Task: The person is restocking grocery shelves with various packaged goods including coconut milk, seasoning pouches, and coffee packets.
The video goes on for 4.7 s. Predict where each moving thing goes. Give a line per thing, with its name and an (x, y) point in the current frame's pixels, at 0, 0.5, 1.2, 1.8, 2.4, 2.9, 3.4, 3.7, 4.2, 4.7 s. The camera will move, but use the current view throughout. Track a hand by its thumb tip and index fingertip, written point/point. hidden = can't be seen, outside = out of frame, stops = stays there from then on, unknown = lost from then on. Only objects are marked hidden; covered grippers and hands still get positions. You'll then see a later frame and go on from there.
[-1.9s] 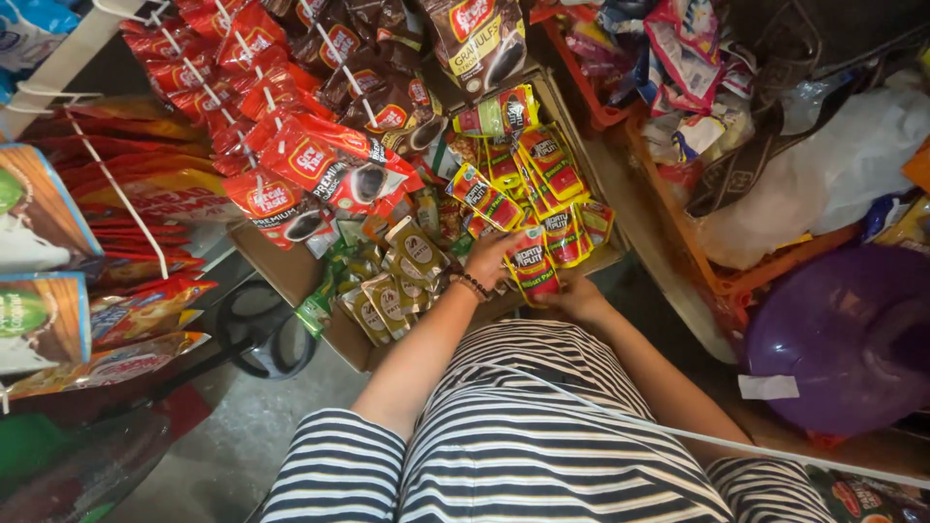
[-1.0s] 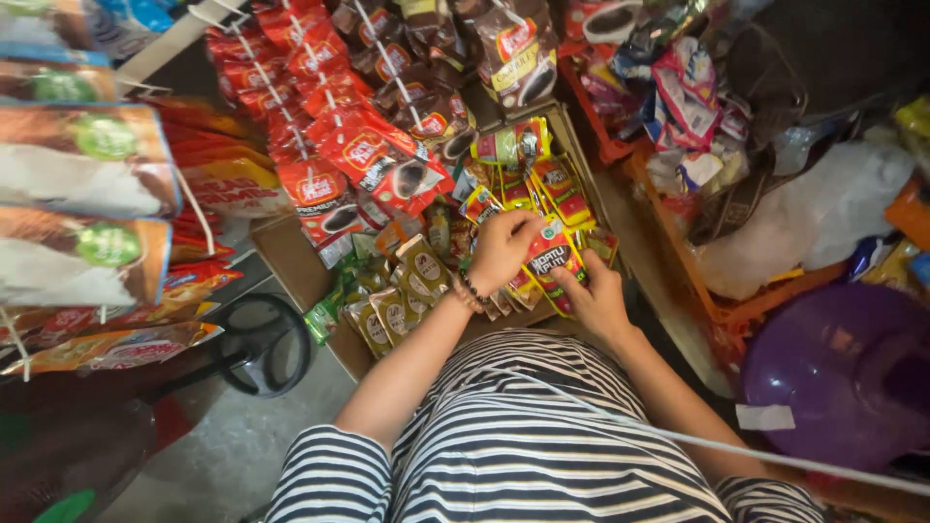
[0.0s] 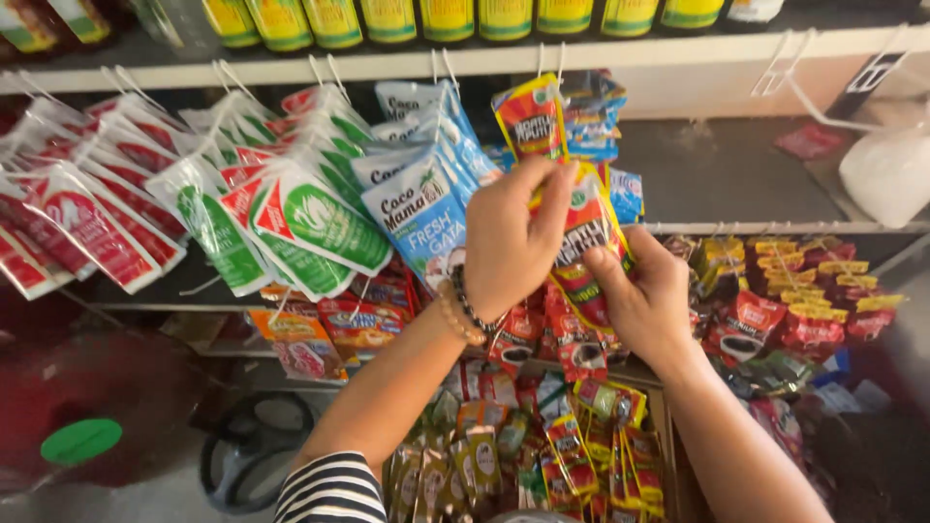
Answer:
red and yellow Datu Puti soy sauce pouch: (586, 250) (566, 175) (544, 139) (548, 129) (533, 149) stops
left hand: (571, 174)/(564, 179) (554, 71)/(543, 91) (543, 70)/(527, 74) (522, 73)/(520, 74) (613, 325)/(597, 315) (617, 467)/(609, 467) (582, 521)/outside outside outside (603, 467)/(614, 482)
right hand: (589, 251)/(600, 254) (581, 162)/(564, 170) (556, 136)/(552, 158) (556, 153)/(559, 173) (613, 285)/(611, 288) (631, 466)/(629, 469) outside (590, 514)/(625, 516) (578, 519)/(583, 519) outside/(585, 522)

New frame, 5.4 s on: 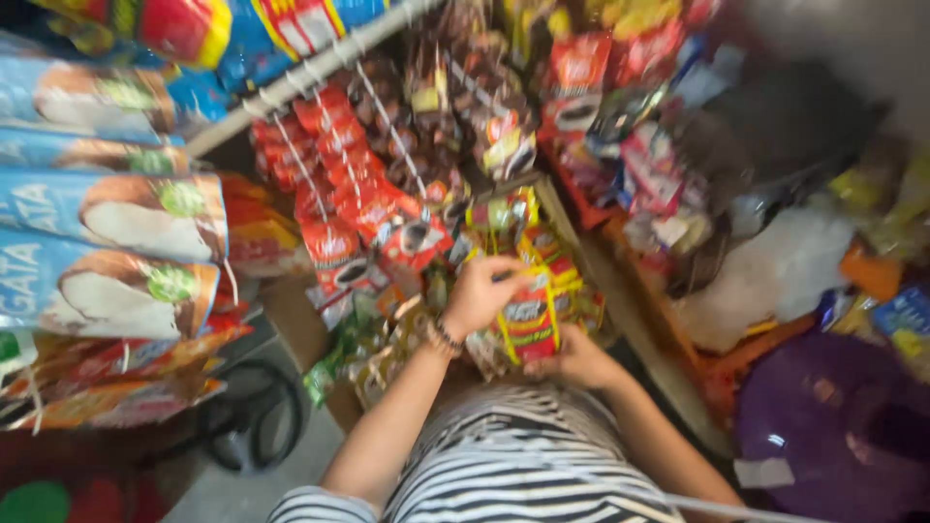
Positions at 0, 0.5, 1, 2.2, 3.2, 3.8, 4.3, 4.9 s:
red and yellow Datu Puti soy sauce pouch: (529, 315) (489, 323) (291, 250) (35, 11) outside (38, 17) stops
left hand: (528, 278)/(526, 271) (463, 287)/(460, 284) (56, 253)/(84, 236) outside outside (469, 287)/(460, 275) (521, 321)/(519, 320) (536, 344)/(532, 347)
right hand: (526, 371)/(518, 343) (495, 366)/(488, 331) (334, 293)/(324, 248) (63, 109)/(80, 52) (268, 70)/(273, 33) (487, 233)/(489, 226) (547, 309)/(554, 311) (586, 305)/(591, 302)

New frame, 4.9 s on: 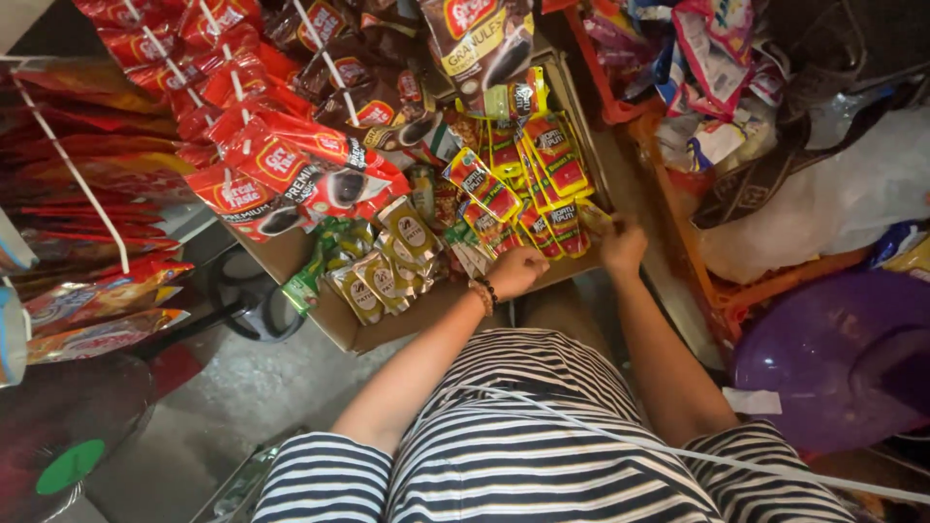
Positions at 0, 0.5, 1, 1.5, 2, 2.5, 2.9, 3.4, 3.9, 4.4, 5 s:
red and yellow Datu Puti soy sauce pouch: (567, 230) (559, 229) (553, 238) (543, 238) (468, 240) outside outside outside outside outside outside
left hand: (548, 266)/(543, 267) (570, 277)/(550, 212) (560, 232)/(569, 215) (518, 185)/(532, 183) (387, 194)/(400, 176) unknown
right hand: (608, 222)/(614, 218) (563, 246)/(563, 247) (565, 252)/(565, 242) (550, 273)/(568, 244) (493, 272)/(506, 237) (147, 213)/(142, 121) outside outside outside outside (297, 58)/(328, 65)

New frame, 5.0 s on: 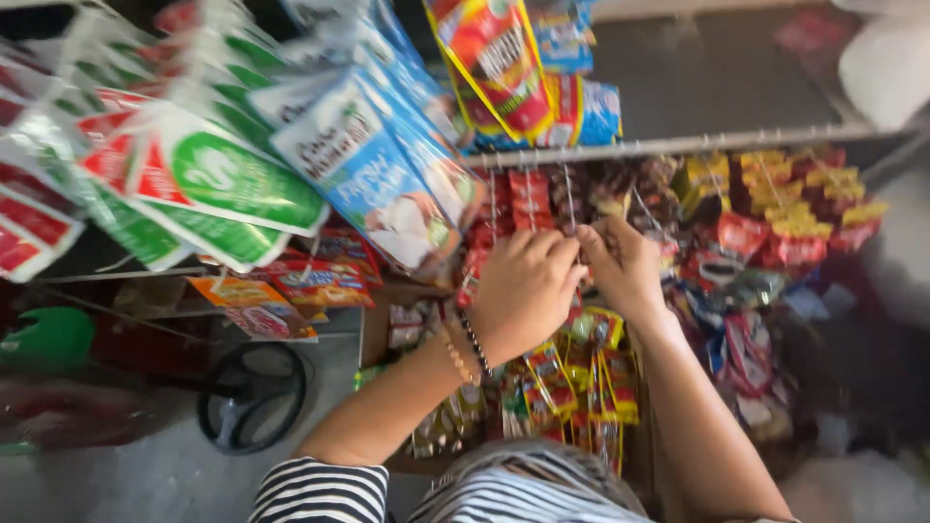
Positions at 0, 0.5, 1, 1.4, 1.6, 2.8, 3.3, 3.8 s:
red and yellow Datu Puti soy sauce pouch: (634, 353) (634, 353) (634, 353) (634, 353) (634, 353) (594, 387) (639, 377) (652, 315)
left hand: (579, 274)/(568, 260) (602, 388)/(593, 385) (565, 426)/(564, 431) (570, 427)/(567, 434) (569, 420)/(566, 427) (595, 377)/(596, 370) (646, 362)/(647, 357) (661, 292)/(665, 287)
right hand: (582, 233)/(585, 242) (616, 358)/(618, 365) (586, 406)/(589, 416) (594, 383)/(593, 391) (587, 393)/(585, 397) (590, 418)/(581, 419) (634, 413)/(616, 410) (667, 357)/(669, 355)

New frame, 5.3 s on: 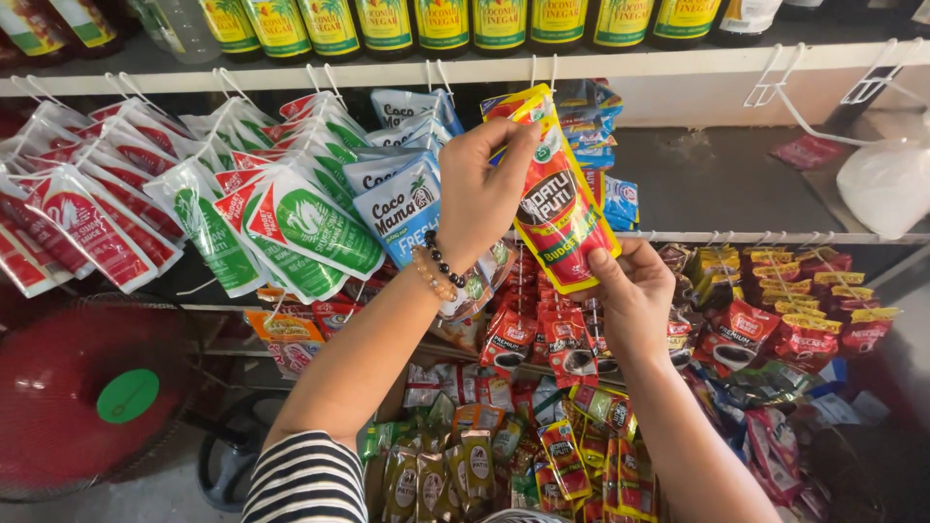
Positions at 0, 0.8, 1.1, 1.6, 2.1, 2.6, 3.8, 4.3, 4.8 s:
red and yellow Datu Puti soy sauce pouch: (554, 196) (562, 196) (547, 179) (554, 162) (534, 184) stops
red and yellow Datu Puti soy sauce pouch: hidden hidden hidden hidden hidden hidden (569, 495) (569, 495) (538, 513)
left hand: (535, 130)/(533, 144) (549, 122)/(541, 135) (546, 112)/(534, 119) (574, 190)/(547, 131) (679, 427)/(682, 399) outside/(628, 516) outside outside (544, 469)/(548, 467)
right hand: (599, 249)/(597, 245) (598, 248)/(594, 248) (570, 224)/(573, 224) (597, 247)/(597, 247) (662, 383)/(661, 383) (607, 510)/(607, 510) outside (581, 522)/outside outside

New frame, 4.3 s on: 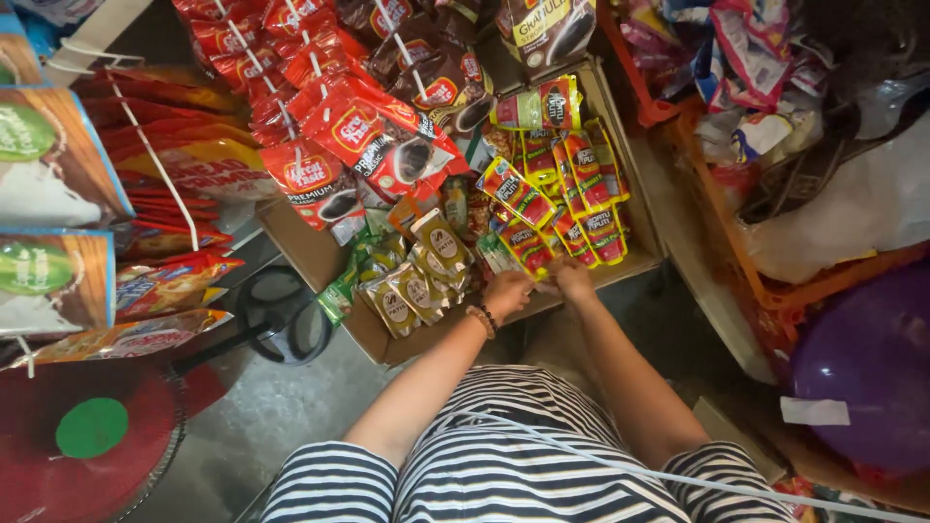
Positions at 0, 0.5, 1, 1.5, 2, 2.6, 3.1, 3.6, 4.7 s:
red and yellow Datu Puti soy sauce pouch: (529, 247) (501, 278) (530, 254) (447, 204) (82, 67) outside outside outside outside
left hand: (535, 280)/(536, 284) (484, 243)/(490, 235) (526, 229)/(528, 218) (355, 229)/(372, 211) unknown
right hand: (548, 258)/(545, 260) (522, 296)/(521, 290) (525, 295)/(526, 271) (445, 271)/(448, 234) (118, 225)/(145, 170) outside outside outside (530, 239)/(539, 233)

